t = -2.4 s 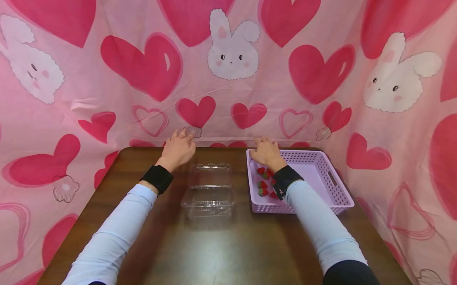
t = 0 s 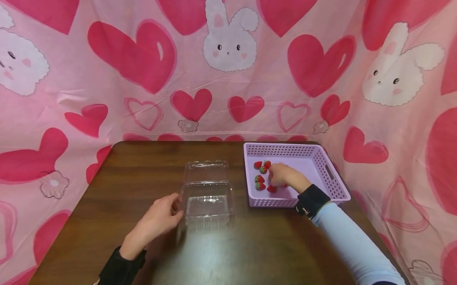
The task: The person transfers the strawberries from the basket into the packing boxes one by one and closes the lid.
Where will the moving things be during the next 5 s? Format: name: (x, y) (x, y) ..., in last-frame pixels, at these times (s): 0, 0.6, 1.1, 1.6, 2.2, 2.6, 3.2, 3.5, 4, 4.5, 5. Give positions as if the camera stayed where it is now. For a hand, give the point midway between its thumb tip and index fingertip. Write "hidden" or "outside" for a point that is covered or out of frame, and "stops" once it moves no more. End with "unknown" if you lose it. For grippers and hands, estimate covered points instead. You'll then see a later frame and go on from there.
red strawberry: (272, 189) (272, 189) (270, 188) (269, 188) (268, 187) (266, 186) (263, 180) (261, 177) (257, 174) (250, 174) (243, 175)
right hand: (272, 183) (271, 188) (271, 189) (271, 190) (271, 190) (269, 187) (265, 182) (263, 180) (258, 177) (250, 177) (244, 178)

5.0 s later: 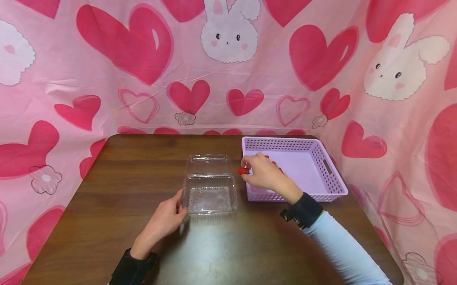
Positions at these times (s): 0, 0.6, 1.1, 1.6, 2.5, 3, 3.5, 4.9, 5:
red strawberry: (242, 171) (232, 174) (224, 179) (217, 182) (212, 196) (212, 195) (210, 194) (200, 193) (199, 193)
right hand: (243, 174) (231, 178) (223, 183) (215, 186) (210, 200) (214, 199) (211, 199) (202, 201) (201, 201)

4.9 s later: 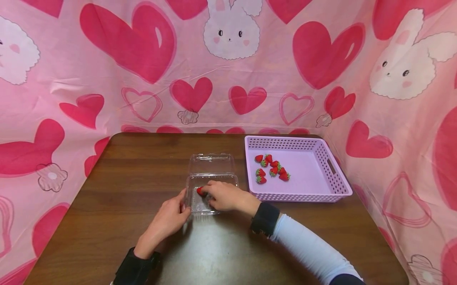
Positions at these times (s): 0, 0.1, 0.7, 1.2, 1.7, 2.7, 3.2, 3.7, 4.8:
right hand: (203, 199) (203, 200) (201, 200) (201, 199) (205, 194) (222, 177) (240, 169) (256, 165) (279, 169)

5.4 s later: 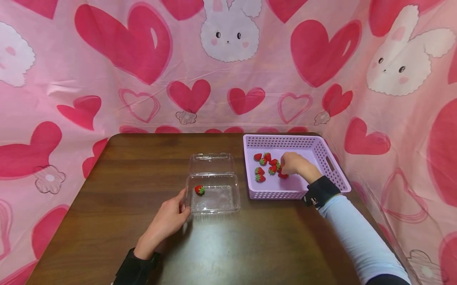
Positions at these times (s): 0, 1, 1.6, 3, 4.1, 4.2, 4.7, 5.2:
red strawberry: (283, 175) (281, 174) (281, 175) (281, 175) (271, 171) (270, 170) (260, 169) (252, 170)
right hand: (284, 172) (283, 176) (283, 177) (283, 178) (272, 173) (271, 173) (260, 171) (253, 172)

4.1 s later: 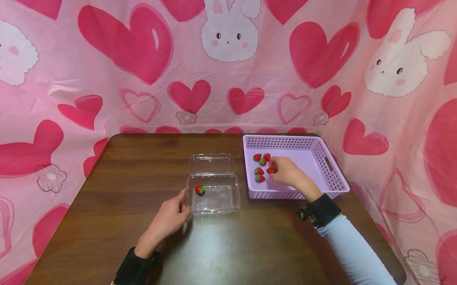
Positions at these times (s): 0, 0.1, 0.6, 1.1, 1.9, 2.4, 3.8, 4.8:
red strawberry: (271, 171) (269, 170) (259, 169) (252, 170) (241, 175) (233, 179) (215, 188) (211, 189)
right hand: (271, 173) (270, 173) (260, 171) (253, 172) (240, 178) (230, 183) (212, 193) (212, 193)

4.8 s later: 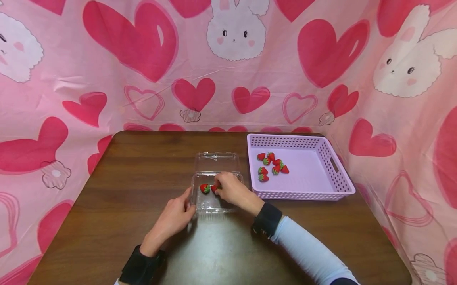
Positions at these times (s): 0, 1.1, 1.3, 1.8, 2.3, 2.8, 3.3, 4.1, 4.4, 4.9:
right hand: (215, 193) (214, 191) (214, 191) (215, 192) (218, 189) (218, 187) (224, 180) (241, 163) (251, 161) (259, 160)

